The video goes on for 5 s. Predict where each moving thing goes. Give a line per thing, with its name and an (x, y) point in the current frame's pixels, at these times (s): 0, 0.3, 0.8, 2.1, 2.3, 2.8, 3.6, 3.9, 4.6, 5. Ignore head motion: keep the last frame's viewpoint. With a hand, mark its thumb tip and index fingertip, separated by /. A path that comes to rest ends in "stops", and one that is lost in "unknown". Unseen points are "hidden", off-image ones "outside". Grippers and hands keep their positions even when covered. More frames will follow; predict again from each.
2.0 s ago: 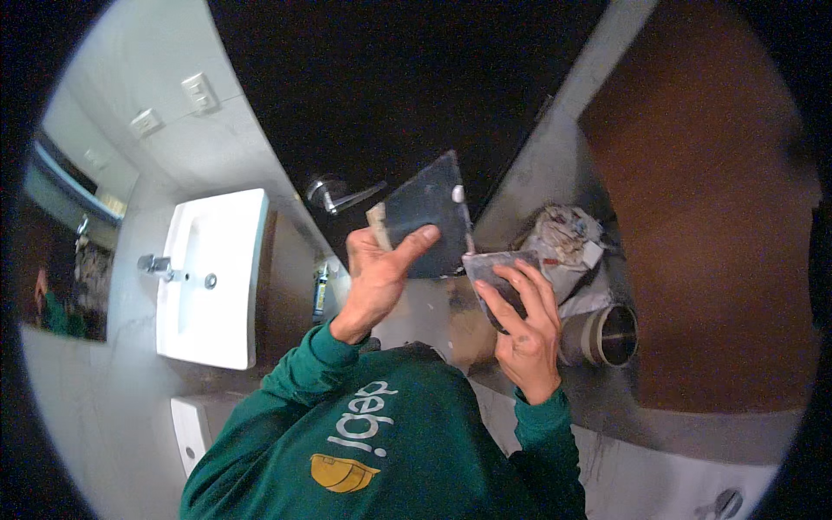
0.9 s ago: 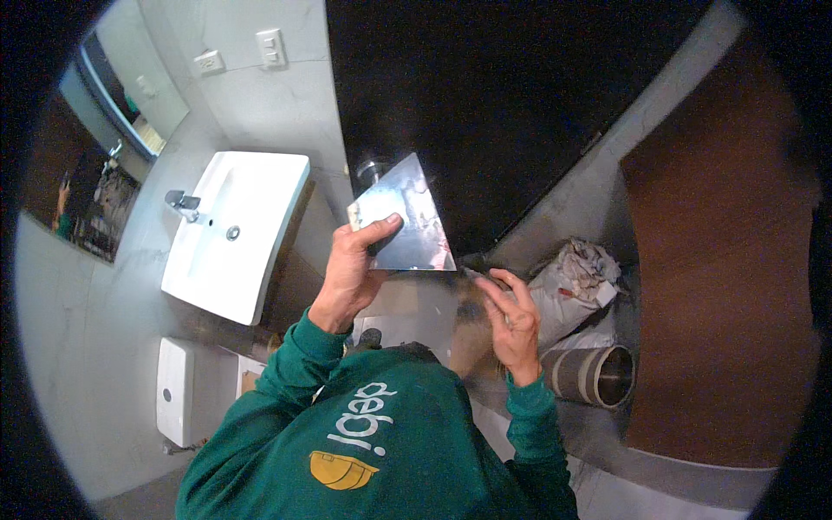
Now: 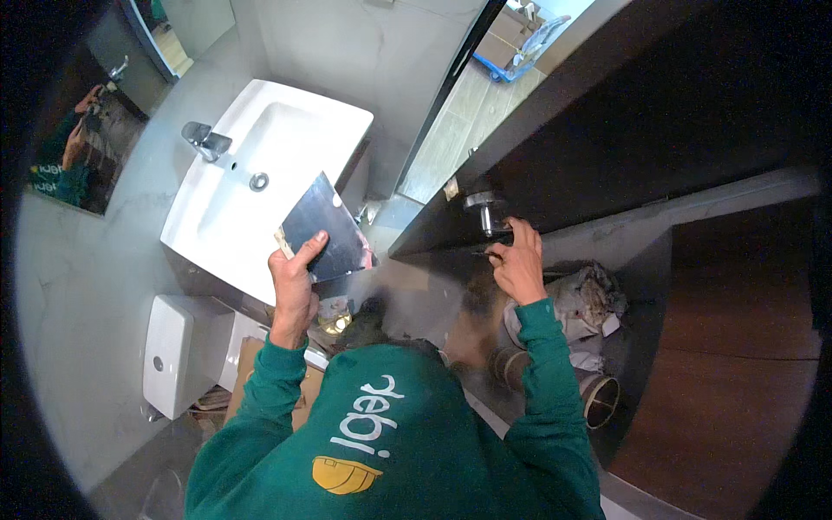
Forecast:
large dark metal scraper with taped edge: (324, 233) (336, 286) (439, 313) (546, 339) (548, 341) (574, 364) (563, 352) (561, 364) (581, 369) (581, 362)
small gray metal scraper: (485, 253) (502, 323) (496, 349) (532, 367) (529, 369) (577, 412) (571, 414) (566, 414) (582, 415) (573, 411)
dark door with metal lever handle: (618, 136) (622, 194) (631, 283) (612, 316) (611, 314) (625, 311) stops
left hand: (321, 239)/(320, 229) (331, 278)/(330, 267) (439, 313)/(432, 302) (550, 341)/(544, 328) (551, 344)/(545, 332) (576, 369)/(573, 361) (565, 357)/(565, 351) (567, 362)/(564, 355) (582, 376)/(580, 369) (578, 370)/(578, 362)
right hand: (493, 260)/(490, 253) (512, 326)/(508, 317) (507, 356)/(506, 347) (532, 376)/(533, 366) (529, 377)/(532, 367) (566, 430)/(577, 415) (555, 431)/(570, 418) (552, 429)/(564, 415) (566, 434)/(577, 419) (559, 432)/(565, 416)

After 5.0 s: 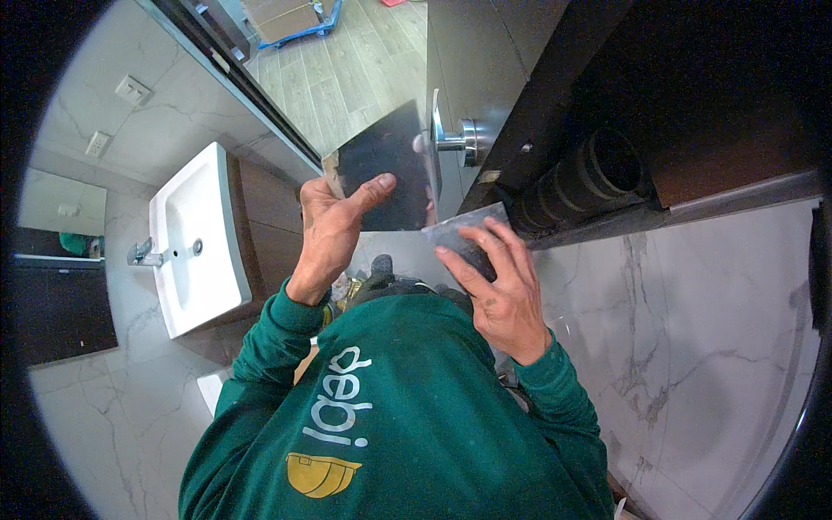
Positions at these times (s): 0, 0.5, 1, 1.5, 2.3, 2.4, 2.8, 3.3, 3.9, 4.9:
large dark metal scraper with taped edge: (383, 170) (384, 188) (390, 166) (356, 126) (337, 123) (336, 121) (336, 116) (339, 119) (347, 120) (334, 126)
small gray metal scraper: (468, 235) (475, 236) (484, 224) (500, 241) (498, 197) (499, 197) (496, 193) (486, 190) (477, 180) (475, 190)
left hand: (385, 181)/(387, 173) (380, 183)/(388, 179) (394, 169)/(395, 162) (354, 130)/(353, 119) (332, 122)/(330, 119) (330, 120)/(329, 118) (332, 120)/(331, 116) (336, 125)/(335, 120) (343, 119)/(340, 118) (331, 129)/(330, 125)
right hand: (482, 277)/(448, 249) (476, 275)/(454, 244) (489, 265)/(463, 230) (489, 241)/(489, 214) (491, 208)/(504, 189) (491, 207)/(504, 188) (488, 201)/(503, 184) (470, 192)/(498, 181) (445, 172)/(488, 171) (457, 192)/(488, 182)

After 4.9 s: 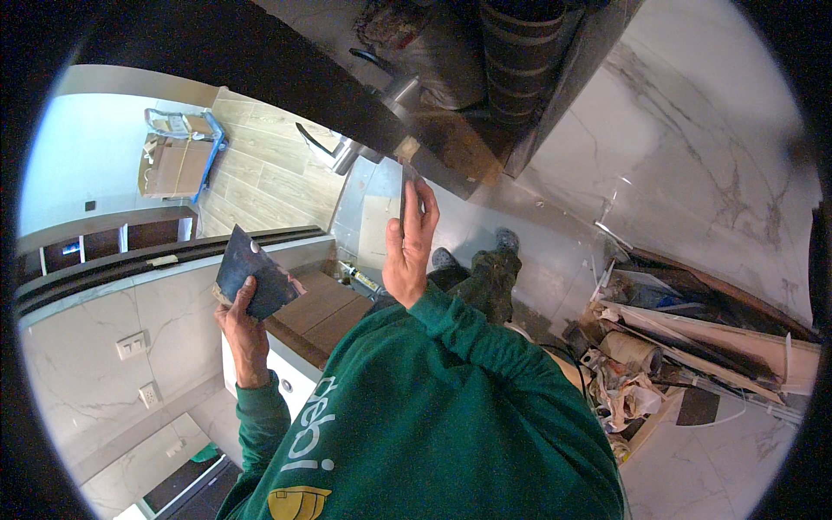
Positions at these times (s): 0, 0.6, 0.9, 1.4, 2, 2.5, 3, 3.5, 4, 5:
large dark metal scraper with taped edge: (254, 276) (254, 281) (252, 280) (257, 276) (258, 266) (265, 261) (269, 295) (290, 322) (313, 326) (294, 333)
small gray metal scraper: (406, 201) (391, 196) (417, 222) (401, 208) (403, 202) (411, 258) (334, 314) (394, 316) (414, 320) (450, 216)
left hand: (252, 283)/(251, 276) (252, 289)/(250, 283) (252, 286)/(252, 278) (254, 283)/(252, 277) (256, 272)/(255, 266) (256, 264)/(265, 251) (264, 298)/(266, 284) (285, 327)/(291, 310) (316, 329)/(319, 314) (291, 341)/(286, 335)
right hand: (393, 220)/(410, 181) (362, 218)/(384, 183) (416, 236)/(418, 212) (430, 201)/(422, 190) (427, 198)/(422, 184) (436, 256)/(431, 240) (333, 324)/(320, 294) (434, 337)/(388, 327) (462, 340)/(399, 339) (477, 213)/(451, 196)

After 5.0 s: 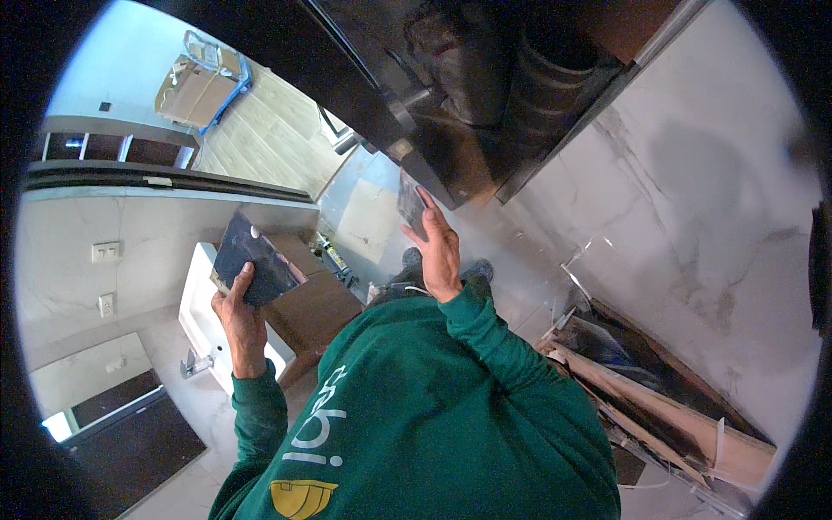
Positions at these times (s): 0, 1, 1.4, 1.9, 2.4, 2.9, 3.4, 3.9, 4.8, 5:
large dark metal scraper with taped edge: (252, 261) (245, 289) (246, 298) (247, 301) (247, 297) (250, 295) (250, 298) (251, 294) (265, 265) (273, 268)
small gray metal scraper: (412, 204) (429, 192) (427, 187) (425, 183) (426, 179) (428, 183) (423, 180) (424, 180) (368, 281) (351, 293)
left hand: (247, 266)/(245, 262) (239, 292)/(245, 287) (240, 305)/(244, 300) (241, 307)/(245, 301) (241, 303)/(245, 298) (244, 302)/(247, 297) (243, 304)/(247, 299) (245, 300)/(250, 296) (258, 272)/(263, 260) (265, 271)/(273, 261)
right hand: (434, 208)/(419, 189) (408, 225)/(403, 199) (408, 219)/(402, 195) (407, 214)/(401, 191) (407, 210)/(400, 188) (411, 214)/(403, 191) (408, 209)/(400, 188) (412, 213)/(402, 189) (386, 287)/(377, 253) (361, 307)/(354, 268)

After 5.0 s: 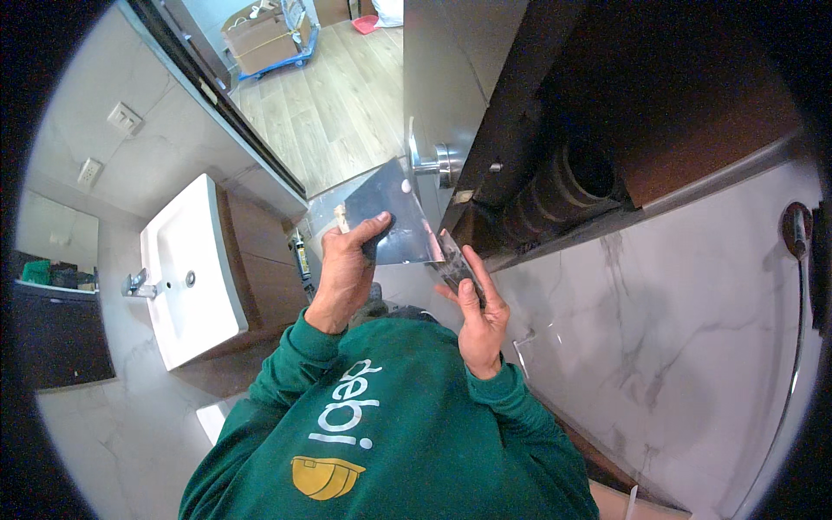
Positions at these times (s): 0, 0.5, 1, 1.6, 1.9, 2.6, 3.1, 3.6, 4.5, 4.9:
large dark metal scraper with taped edge: (389, 217) (386, 217) (409, 203) (355, 201) (351, 208) (355, 201) (350, 198) (347, 196) (341, 194) (351, 193)
small gray metal scraper: (456, 266) (464, 261) (481, 248) (494, 241) (487, 225) (477, 211) (474, 209) (467, 206) (468, 203) (473, 212)
left hand: (383, 215)/(388, 211) (381, 214)/(387, 206) (412, 215)/(412, 204) (350, 207)/(347, 197) (349, 209)/(341, 204) (353, 200)/(348, 195) (348, 199)/(340, 194) (346, 198)/(337, 192) (339, 197)/(329, 191) (351, 192)/(342, 189)
right hand: (466, 279)/(465, 249) (464, 289)/(456, 260) (489, 287)/(466, 253) (502, 255)/(497, 233) (481, 241)/(490, 220) (462, 219)/(482, 203) (460, 216)/(479, 203) (446, 210)/(473, 199) (447, 206)/(473, 197) (457, 222)/(474, 208)

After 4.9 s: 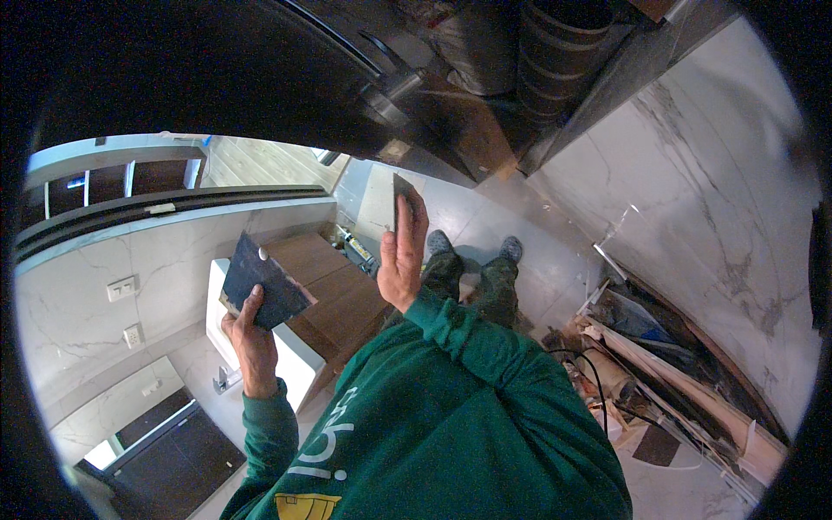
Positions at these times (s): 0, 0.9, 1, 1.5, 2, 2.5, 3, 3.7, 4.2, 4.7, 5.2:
large dark metal scraper with taped edge: (263, 285) (272, 283) (272, 283) (270, 283) (269, 283) (255, 289) (242, 292) (249, 293) (163, 317) (139, 86) (100, 85)
small gray metal scraper: (402, 201) (389, 209) (389, 208) (384, 213) (386, 238) (313, 320) (335, 319) (333, 322) (416, 282) (439, 216) (426, 216)
left hand: (257, 291)/(256, 284) (267, 290)/(266, 283) (268, 289)/(266, 283) (265, 289)/(265, 283) (263, 289)/(267, 283) (247, 290)/(257, 282) (233, 296)/(242, 284) (263, 310)/(265, 298) (167, 330)/(145, 307) (110, 163)/(118, 95) unknown
right hand: (386, 232)/(402, 192) (404, 210)/(398, 186) (407, 212)/(400, 187) (398, 214)/(391, 192) (406, 242)/(395, 216) (331, 330)/(320, 287) (351, 328)/(337, 298) (354, 302)/(350, 292) (460, 279)/(427, 245) (432, 243)/(439, 204) (413, 242)/(434, 202)

